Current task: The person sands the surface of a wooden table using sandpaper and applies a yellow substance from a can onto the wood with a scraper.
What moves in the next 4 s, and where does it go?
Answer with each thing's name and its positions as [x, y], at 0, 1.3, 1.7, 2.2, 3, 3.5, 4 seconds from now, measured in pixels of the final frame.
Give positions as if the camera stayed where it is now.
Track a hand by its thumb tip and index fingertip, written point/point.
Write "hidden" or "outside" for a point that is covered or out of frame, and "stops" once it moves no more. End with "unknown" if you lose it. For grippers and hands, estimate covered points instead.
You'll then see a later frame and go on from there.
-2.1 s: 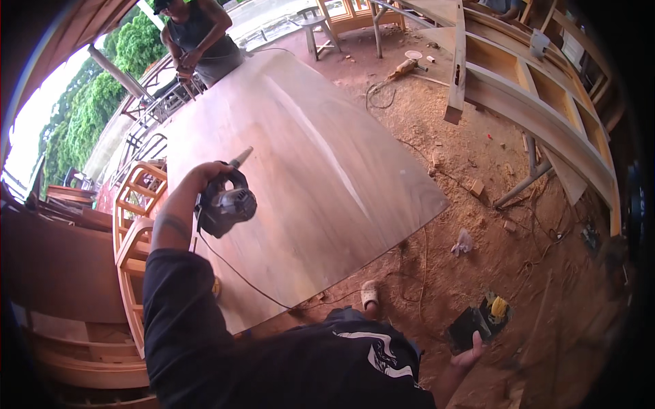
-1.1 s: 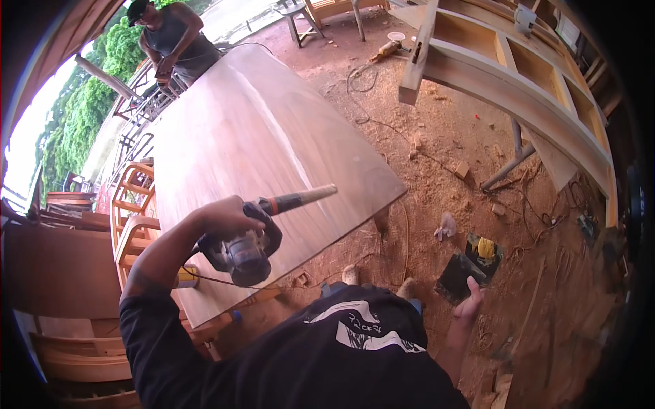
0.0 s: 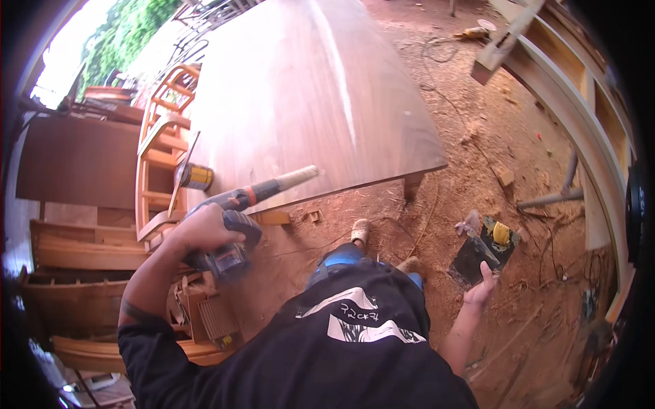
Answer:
blue electric blower: [225, 237] [231, 138] [235, 172] [258, 253] [301, 313] [278, 311] [216, 277]
dark scraper plate with yellow putty lump: [494, 245] [481, 207] [465, 179] [478, 185] [486, 237] [463, 226] [412, 218]
plain metal scraper blade: [471, 263] [456, 232] [446, 212] [461, 218] [466, 262] [448, 251] [394, 242]
left hand: [239, 235]/[234, 209] [226, 122]/[232, 131] [226, 155]/[236, 166] [233, 234]/[248, 242] [292, 266]/[302, 272] [279, 274]/[276, 282] [222, 282]/[230, 273]
right hand: [483, 261]/[492, 243] [464, 229]/[478, 214] [456, 204]/[459, 190] [472, 212]/[472, 200] [476, 260]/[480, 237] [454, 250]/[464, 225] [396, 244]/[412, 218]

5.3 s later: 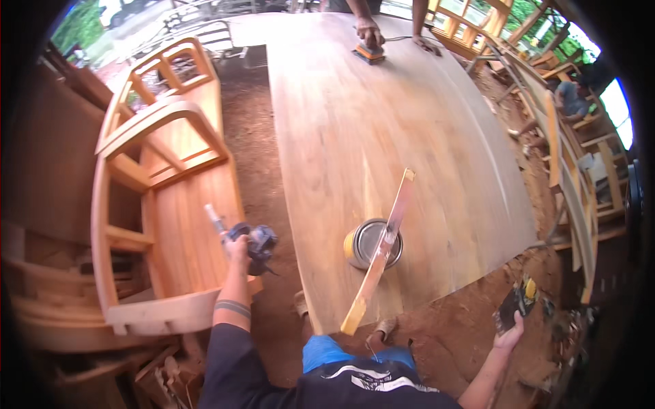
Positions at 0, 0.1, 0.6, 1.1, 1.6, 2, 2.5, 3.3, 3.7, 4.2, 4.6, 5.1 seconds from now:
blue electric blower: [251, 245] [242, 235] [217, 244] [227, 241] hidden hidden hidden hidden hidden hidden hidden hidden
dark scraper plate with yellow putty lump: [522, 299] [529, 307] [528, 330] [523, 326] [508, 304] [526, 327] [539, 333] [534, 285] [541, 259] [524, 221] [495, 187] [500, 191]
plain metal scraper blade: [509, 312] [511, 323] [512, 344] [503, 343] [490, 314] [510, 329] [535, 296] [533, 274] [554, 268] [531, 224] [443, 106] [432, 117]
left hand: [247, 234]/[236, 229] [240, 226]/[223, 221] [224, 235]/[218, 240] [226, 198]/[222, 198] [475, 336]/[475, 323] [492, 333]/[498, 328] [539, 290]/[536, 288] [535, 273]/[531, 260] [549, 282]/[556, 273] [532, 235]/[534, 230] [443, 104]/[443, 105] [431, 117]/[433, 117]
right hand: [518, 308]/[517, 298] [520, 323]/[520, 311] [522, 342]/[525, 332] [515, 341]/[519, 321] [499, 317]/[499, 306] [518, 336]/[524, 330] [540, 343]/[540, 334] [542, 287]/[538, 277] [546, 256]/[542, 252] [529, 222]/[525, 219] [504, 185]/[501, 183] [509, 188]/[504, 185]

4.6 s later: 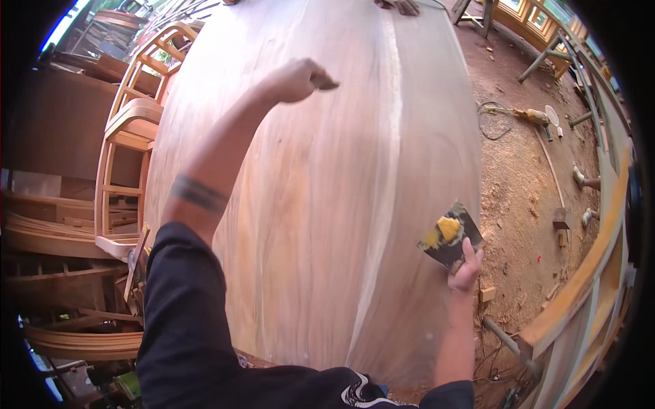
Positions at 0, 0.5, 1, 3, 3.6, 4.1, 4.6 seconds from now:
plain metal scraper blade: [325, 83] [335, 100] [333, 95] [356, 70] [342, 106] [342, 86] [333, 52]
left hand: [321, 79]/[332, 81] [327, 101]/[342, 101] [325, 83]/[344, 92] [338, 66]/[359, 70] [328, 113]/[352, 109] [332, 82]/[349, 89] [323, 56]/[343, 59]

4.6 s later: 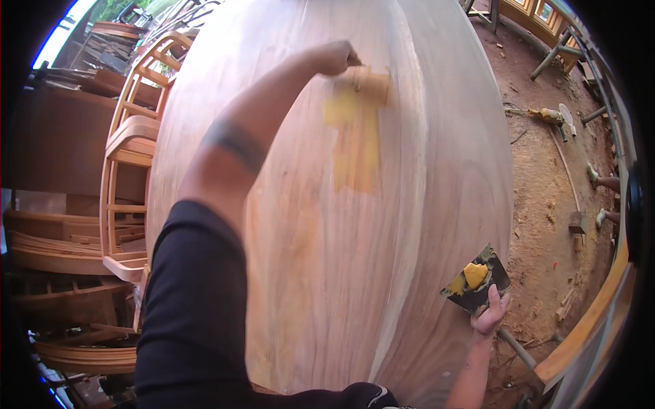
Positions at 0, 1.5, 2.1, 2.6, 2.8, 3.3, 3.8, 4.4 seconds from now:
dark scraper plate with yellow putty lump: [477, 280] [489, 268] [459, 307] [448, 313] [464, 315] [452, 328] [451, 336] [450, 308]
plain metal scraper blade: [352, 59] [328, 132] [332, 364] [335, 210] [333, 305] [379, 88] [388, 98] [367, 303]
left hand: [339, 63]/[364, 67] [338, 131]/[353, 132] [337, 376]/[352, 363] [319, 215]/[343, 200] [325, 315]/[350, 301] [371, 91]/[389, 90] [354, 85]/[364, 81] [345, 302]/[369, 296]
right hand: [496, 286]/[497, 271] [507, 274]/[504, 258] [479, 312]/[479, 294] [470, 319]/[471, 299] [480, 322]/[482, 303] [468, 334]/[471, 316] [456, 338]/[460, 319] [468, 313]/[466, 301]

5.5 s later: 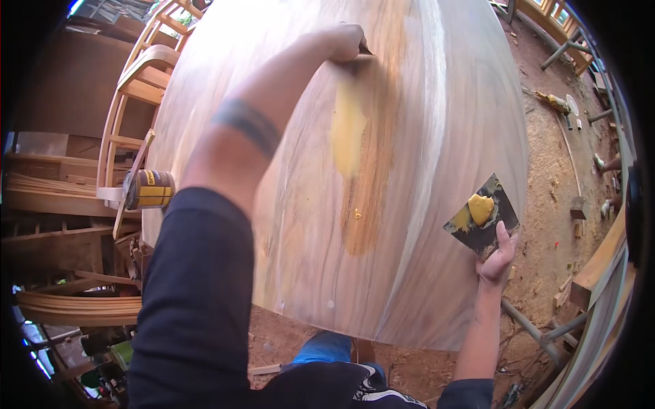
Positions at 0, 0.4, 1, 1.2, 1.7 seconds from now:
dark scraper plate with yellow putty lump: [482, 216] [484, 202] [483, 197] [485, 195] [490, 180]
plain metal scraper blade: [362, 52] [364, 158] [324, 229] [351, 119] [342, 299]
left hand: [346, 48]/[365, 51] [338, 158]/[359, 153] [309, 231]/[337, 218] [328, 117]/[354, 116] [320, 299]/[333, 294]
right hand: [502, 220]/[502, 201] [503, 208]/[501, 189] [501, 199]/[497, 184] [503, 199]/[501, 182] [509, 185]/[506, 170]

